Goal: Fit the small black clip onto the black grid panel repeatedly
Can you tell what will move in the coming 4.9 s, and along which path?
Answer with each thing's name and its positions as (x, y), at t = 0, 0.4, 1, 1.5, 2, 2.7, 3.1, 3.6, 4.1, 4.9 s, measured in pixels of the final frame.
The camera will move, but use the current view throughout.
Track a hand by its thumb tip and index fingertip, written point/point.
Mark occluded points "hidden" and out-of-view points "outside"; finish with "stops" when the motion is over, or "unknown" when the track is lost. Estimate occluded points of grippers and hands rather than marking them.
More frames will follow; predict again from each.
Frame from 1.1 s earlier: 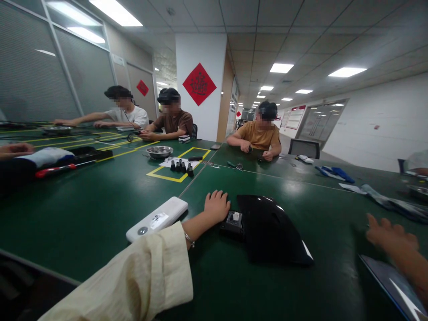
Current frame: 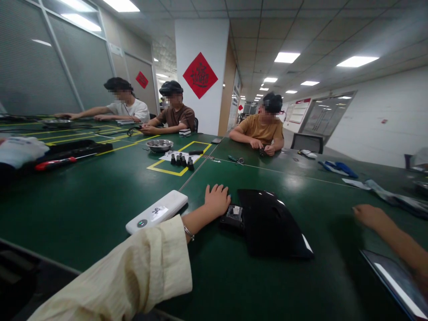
small black clip: (233, 217) (233, 217) (233, 217) (233, 219) (254, 215) (287, 203) (285, 201) (281, 202) (276, 202) (276, 201)

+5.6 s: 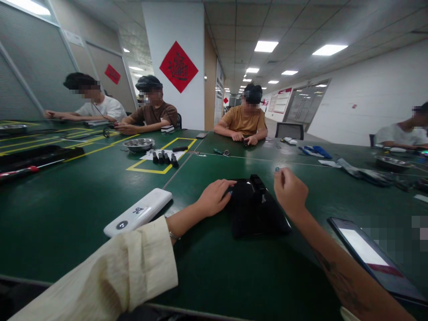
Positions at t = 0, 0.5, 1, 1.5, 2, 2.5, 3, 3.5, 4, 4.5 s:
black grid panel: (255, 209) (255, 209) (255, 209) (250, 208) (251, 193) (247, 193) (244, 194) (234, 195) stops
small black clip: (257, 187) (257, 187) (257, 187) (255, 184) hidden hidden hidden (249, 193) stops
left hand: (230, 194)/(237, 185) (237, 189)/(240, 209) (238, 193)/(237, 205) (221, 182)/(223, 188) (223, 184)/(225, 189) (233, 192)/(232, 197) stops
right hand: (278, 173)/(276, 177) (239, 196)/(241, 196) (240, 198)/(242, 190) (255, 181)/(250, 168) (268, 183)/(264, 175) (262, 188)/(259, 180) (259, 188)/(255, 179) stops

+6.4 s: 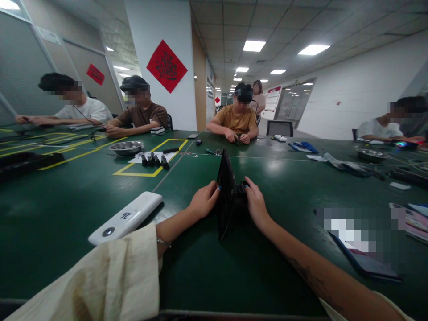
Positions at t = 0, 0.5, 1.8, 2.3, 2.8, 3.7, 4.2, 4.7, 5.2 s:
left hand: (220, 188)/(218, 194) (218, 190)/(219, 193) (220, 188)/(219, 195) (220, 187)/(219, 199) (219, 189)/(217, 201) (216, 190)/(214, 203) (217, 190)/(215, 203) (221, 185)/(218, 200) unknown

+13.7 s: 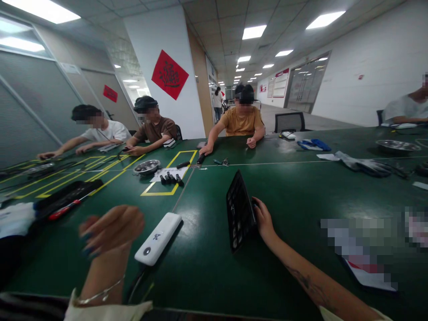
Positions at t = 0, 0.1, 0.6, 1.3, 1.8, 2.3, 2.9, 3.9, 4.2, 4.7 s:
right hand: (256, 206)/(252, 198) (255, 205)/(251, 198) (251, 204)/(248, 197) (250, 206)/(245, 199) stops

